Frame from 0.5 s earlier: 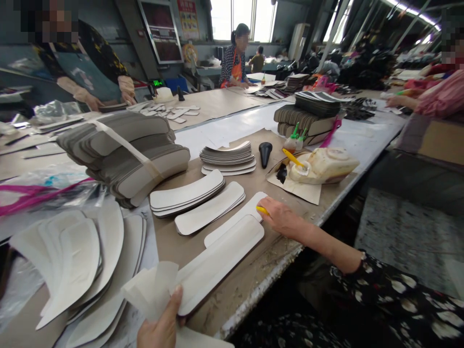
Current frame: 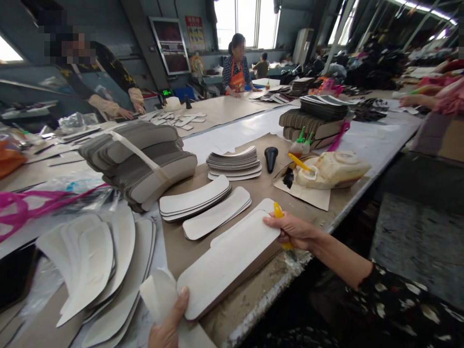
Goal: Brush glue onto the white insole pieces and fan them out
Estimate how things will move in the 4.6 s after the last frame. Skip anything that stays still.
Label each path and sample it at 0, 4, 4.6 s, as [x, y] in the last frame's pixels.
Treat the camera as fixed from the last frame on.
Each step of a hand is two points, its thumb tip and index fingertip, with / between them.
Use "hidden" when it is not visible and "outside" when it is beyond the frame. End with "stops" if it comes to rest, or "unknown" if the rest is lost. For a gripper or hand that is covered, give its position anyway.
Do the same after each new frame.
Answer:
yellow-handled glue brush: [283, 230] [274, 225] [245, 235]
bundle of thin white strips: [165, 307] hidden [198, 273]
right hand: [262, 220]/[269, 224] [274, 214]/[269, 223] [243, 226]/[243, 234]

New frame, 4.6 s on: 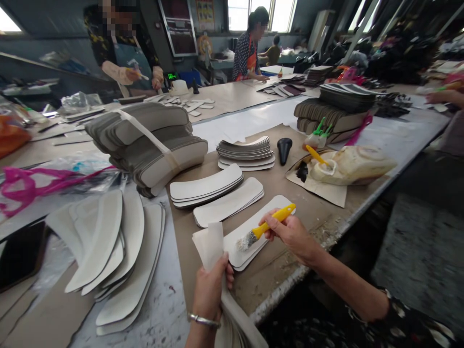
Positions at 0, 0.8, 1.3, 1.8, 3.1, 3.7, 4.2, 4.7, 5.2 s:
yellow-handled glue brush: [265, 227] [308, 199] [270, 233] [289, 212] [279, 262] [304, 211] [237, 233] [236, 235] [290, 216]
bundle of thin white strips: [212, 261] [215, 259] [214, 261] [215, 259] [237, 286] [212, 310] [214, 267] [214, 267] [209, 269]
thin white strip: hidden hidden hidden hidden hidden [316, 242] [257, 235] [256, 234] [258, 242]
left hand: [229, 252]/[230, 271] [233, 255]/[232, 271] [231, 252]/[233, 271] [232, 254]/[233, 272] [260, 275]/[262, 283] [234, 281]/[230, 282] [231, 260]/[232, 275] [232, 256]/[232, 273] [230, 260]/[226, 287]
right hand: [264, 217]/[261, 226] [304, 197]/[301, 199] [271, 226]/[267, 231] [287, 210]/[284, 211] [253, 262]/[257, 271] [283, 217]/[289, 222] [237, 241]/[240, 240] [235, 241]/[236, 239] [280, 223]/[282, 222]

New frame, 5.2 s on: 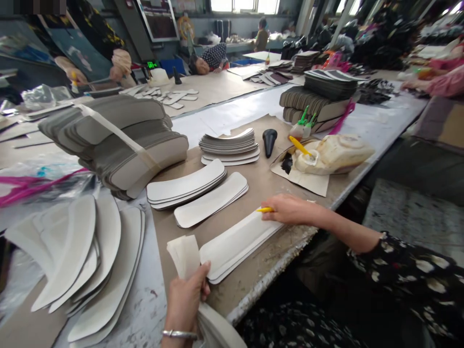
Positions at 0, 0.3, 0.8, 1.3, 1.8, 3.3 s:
yellow-handled glue brush: [271, 210] [277, 210] [276, 213] [274, 212] [285, 201] [299, 207]
bundle of thin white strips: [188, 271] [191, 268] [195, 263] [196, 261] [202, 259] [176, 298]
thin white strip: [239, 239] [243, 239] [242, 239] [242, 240] [249, 236] [242, 252]
left hand: [211, 260]/[206, 287] [214, 260]/[210, 286] [218, 258]/[215, 284] [218, 258]/[216, 279] [221, 258]/[219, 283] [203, 278]/[196, 273]
right hand: [261, 218]/[264, 216] [272, 212]/[273, 211] [272, 215]/[272, 213] [271, 214]/[272, 212] [278, 203]/[279, 200] [277, 204]/[279, 207]

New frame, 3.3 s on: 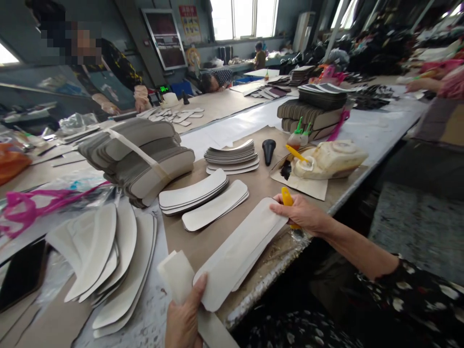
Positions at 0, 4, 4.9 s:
yellow-handled glue brush: [290, 208] [282, 200] [258, 239]
bundle of thin white strips: [183, 290] [162, 311] [212, 274]
white rounded insole piece: [241, 251] [224, 248] [158, 239]
white rounded insole piece: [250, 265] [260, 241] [245, 241]
thin white strip: [241, 249] [223, 249] [158, 239]
left hand: [205, 272]/[201, 270] [180, 280]/[182, 276] [229, 270]/[228, 292]
right hand: [270, 205]/[274, 209] [270, 199]/[268, 204] [256, 226]/[256, 234]

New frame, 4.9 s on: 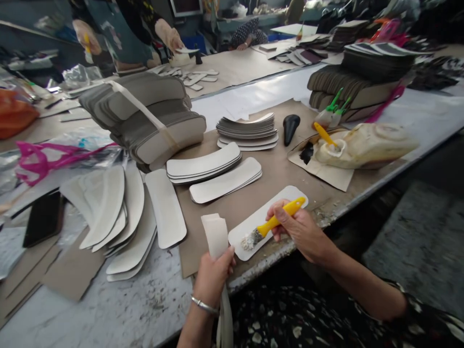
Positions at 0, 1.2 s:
yellow-handled glue brush: [273, 222] [311, 207]
right hand: [274, 208]/[270, 217] [303, 208]/[299, 207]

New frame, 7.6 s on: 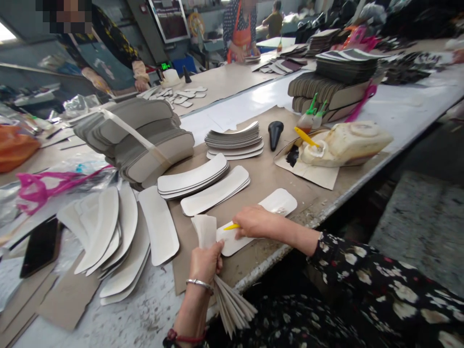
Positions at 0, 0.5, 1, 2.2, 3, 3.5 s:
yellow-handled glue brush: [245, 223] [296, 199] [294, 198] [310, 197] [291, 204] [258, 168]
bundle of thin white strips: [207, 247] [209, 246] [213, 242] [199, 260] [168, 276] hidden
white rounded insole piece: [257, 220] [257, 220] [257, 220] [257, 225] [241, 229] [157, 215]
thin white strip: [250, 230] [253, 223] [251, 225] [257, 224] [242, 229] [157, 215]
left hand: [223, 241]/[218, 259] [226, 241]/[220, 262] [229, 240]/[225, 264] [219, 250]/[216, 261] [185, 265]/[186, 266] unknown
right hand: [240, 235]/[242, 227] [283, 200]/[287, 199] [281, 200]/[284, 200] [287, 196]/[289, 201] [268, 190]/[278, 202] [247, 169]/[252, 177]

